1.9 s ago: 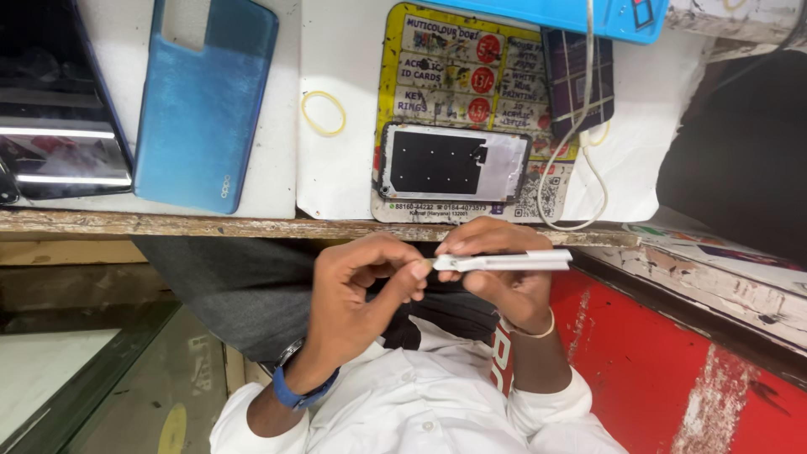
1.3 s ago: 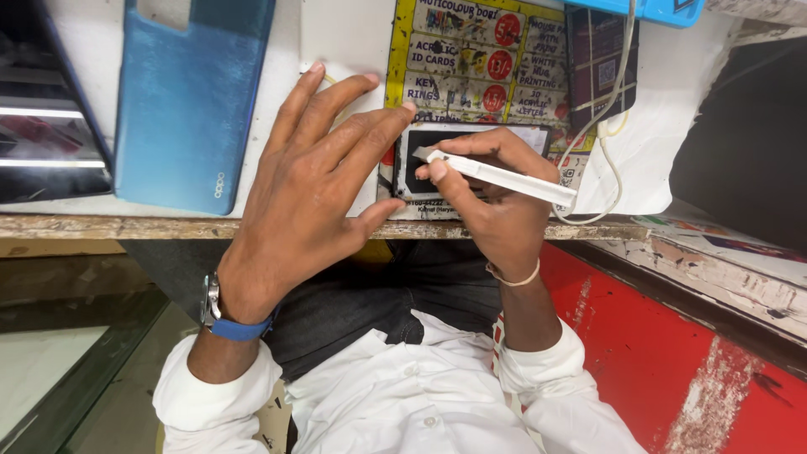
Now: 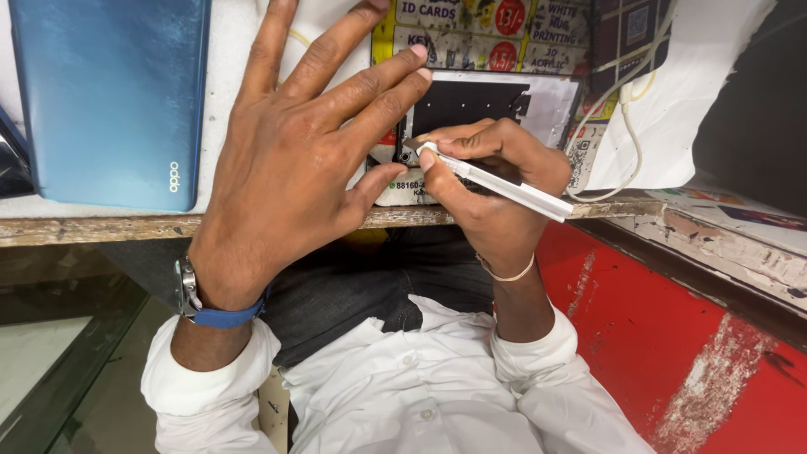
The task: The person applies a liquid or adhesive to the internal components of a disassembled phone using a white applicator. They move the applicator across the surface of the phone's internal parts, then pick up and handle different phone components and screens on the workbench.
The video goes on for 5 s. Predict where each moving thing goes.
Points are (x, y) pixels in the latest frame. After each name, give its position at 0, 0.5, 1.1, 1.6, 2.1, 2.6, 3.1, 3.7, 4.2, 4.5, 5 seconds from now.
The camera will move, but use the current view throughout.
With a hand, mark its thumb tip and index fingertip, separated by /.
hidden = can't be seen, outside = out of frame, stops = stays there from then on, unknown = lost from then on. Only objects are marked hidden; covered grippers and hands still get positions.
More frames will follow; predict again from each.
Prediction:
white utility knife: (492, 182) (488, 181) (490, 181) (490, 188) (488, 185) (508, 185) (518, 170) (515, 142) (505, 129) stops
left hand: (392, 172)/(420, 78) (396, 173)/(409, 93) (391, 172)/(405, 99) (396, 170)/(412, 83) (401, 180)/(416, 42) (391, 184)/(395, 103) (378, 155)/(375, 155) (403, 192)/(373, 92) (411, 182)/(403, 97) (413, 179)/(406, 98) (411, 179)/(402, 84)
right hand: (430, 150)/(450, 152) (424, 150)/(447, 152) (427, 149)/(447, 151) (420, 159)/(441, 159) (421, 163)/(440, 160) (438, 153)/(464, 155) (456, 137)/(479, 139) (445, 107)/(469, 105) (437, 96)/(463, 97) (434, 97)/(458, 104) (434, 102)/(458, 106)

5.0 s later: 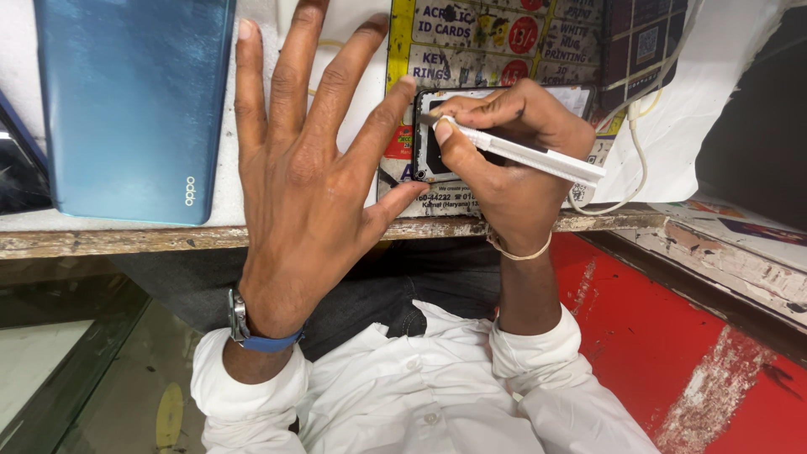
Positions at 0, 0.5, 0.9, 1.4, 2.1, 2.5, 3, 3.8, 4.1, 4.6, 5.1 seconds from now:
white utility knife: (514, 149) (515, 145) (514, 149) (509, 143) (508, 154) (509, 151) (504, 162) (504, 162) (504, 165) (519, 157) (585, 206)
black and silver phone chassis: (502, 134) (503, 134) (504, 135) (498, 135) (497, 139) (498, 144) (500, 149) (499, 147) (502, 147) (508, 153) (491, 153)
left hand: (421, 192)/(414, 102) (416, 194)/(416, 103) (421, 192)/(415, 103) (423, 193)/(414, 100) (421, 189)/(408, 99) (420, 196)/(409, 106) (418, 203)/(406, 110) (418, 201)/(406, 110) (419, 203)/(407, 113) (420, 203)/(404, 140) (432, 206)/(411, 88)
right hand: (445, 118)/(468, 123) (447, 119)/(472, 123) (444, 113)/(470, 120) (439, 114)/(465, 118) (434, 119)/(456, 123) (443, 121)/(467, 126) (432, 121)/(455, 126) (433, 107)/(460, 115) (428, 121)/(456, 122) (443, 105)/(472, 110) (523, 167)/(547, 162)

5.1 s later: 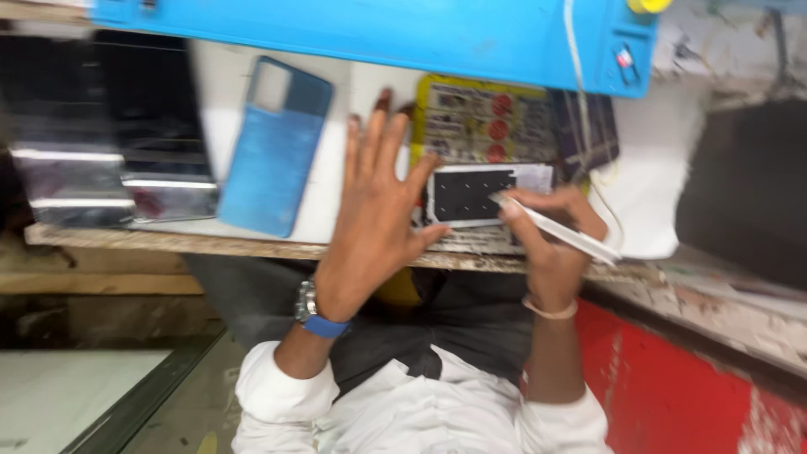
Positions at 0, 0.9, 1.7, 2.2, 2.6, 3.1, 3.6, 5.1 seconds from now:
white utility knife: (557, 230) (565, 232) (567, 241) (569, 244) (573, 218) (566, 204) (563, 193) (511, 228)
black and silver phone chassis: (489, 194) (487, 187) (487, 187) (487, 187) (473, 176) (485, 144) (474, 153) (470, 157)
phone screen with orange flex cable: (58, 129) (79, 140) (155, 185) (162, 159) (162, 159) (162, 159) hidden hidden
left hand: (450, 231)/(436, 153) (138, 183)/(54, 181) (230, 237)/(179, 222) (165, 239)/(85, 205) (435, 236)/(417, 181) (453, 217)/(438, 160) (451, 234)/(442, 192) (453, 244)/(455, 177)
right hand: (511, 204)/(528, 200) (521, 211)/(531, 209) (520, 214)/(534, 213) (516, 223)/(529, 216) (521, 191)/(535, 185) (512, 180)/(519, 172) (512, 178)/(523, 168) (467, 217)/(478, 214)

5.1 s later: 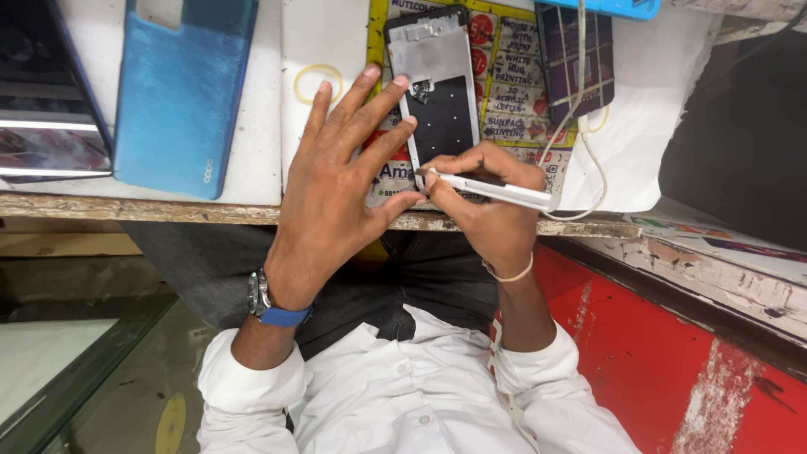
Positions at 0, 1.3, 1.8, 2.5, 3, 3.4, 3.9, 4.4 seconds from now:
white utility knife: (485, 189) (499, 184) (492, 176) (493, 174) (493, 182) (492, 176) (491, 154) (484, 115)
black and silver phone chassis: (436, 103) (442, 122) (438, 120) (445, 129) (446, 131) (446, 132) (447, 137) (451, 129)
left hand: (419, 210)/(419, 129) (425, 217)/(391, 81) (430, 211)/(400, 89) (427, 197)/(400, 78) (429, 187)/(393, 60) (427, 181)/(391, 52) (420, 180)/(388, 56) (431, 172)/(395, 43)
right hand: (435, 178)/(447, 174) (429, 184)/(441, 174) (433, 162)/(452, 161) (436, 161)/(459, 162) (434, 163)/(460, 166) (427, 153)/(452, 154) (429, 142)/(454, 145) (422, 110)/(445, 113)

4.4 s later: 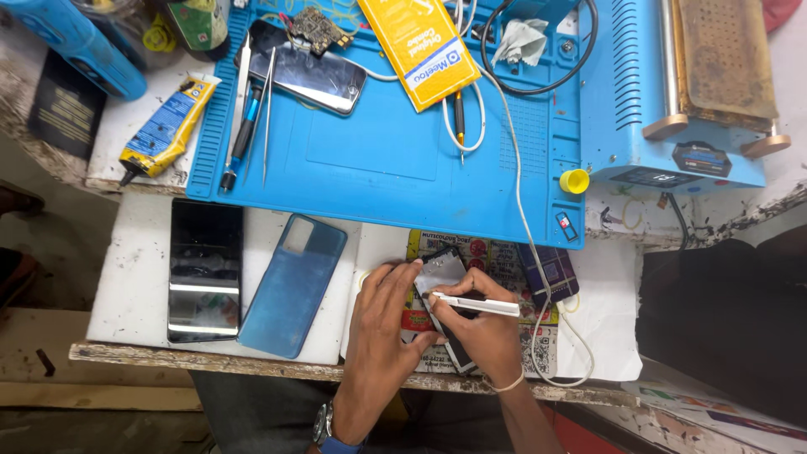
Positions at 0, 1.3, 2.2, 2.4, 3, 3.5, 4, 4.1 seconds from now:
white utility knife: (475, 304) (472, 314) (468, 313) (458, 299) (453, 306) stops
black and silver phone chassis: (454, 309) (446, 311) (442, 315) stops
left hand: (441, 342)/(418, 263) (437, 339)/(408, 265) (431, 341)/(402, 266) stops
right hand: (434, 300)/(449, 302) (434, 310)/(450, 311) (421, 302)/(437, 302) (415, 287)/(432, 287) (407, 288)/(424, 288) (410, 289)/(428, 288) (404, 283)/(423, 284) (402, 282)/(420, 281)

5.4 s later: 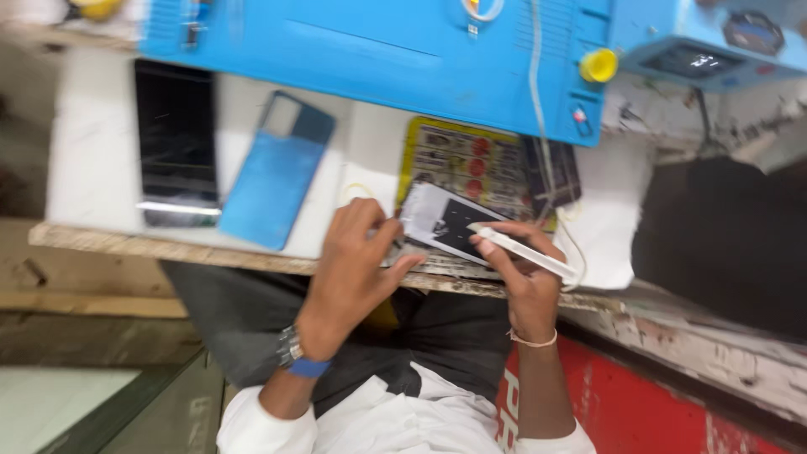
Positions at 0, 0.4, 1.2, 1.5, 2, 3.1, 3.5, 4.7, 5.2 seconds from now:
white utility knife: (522, 250) (497, 268) (477, 254) (476, 252) (475, 245) (478, 250) (478, 255) stops
black and silver phone chassis: (456, 224) (473, 236) (474, 211) (475, 212) (474, 215) (471, 215) (473, 219) (474, 225) (476, 228)
left hand: (421, 259)/(400, 224) (428, 259)/(455, 189) (428, 262)/(432, 180) (429, 260)/(431, 180) (430, 260)/(431, 180) (427, 260)/(428, 186) (425, 256)/(430, 193) (424, 220)/(423, 186) (425, 218)/(426, 186)
right hand: (489, 243)/(495, 228) (453, 260)/(457, 242) (437, 240)/(438, 224) (437, 239)/(438, 223) (436, 231)/(440, 217) (433, 230)/(437, 216) (433, 242)/(438, 226) (433, 244)/(435, 231) (434, 251)/(434, 240)

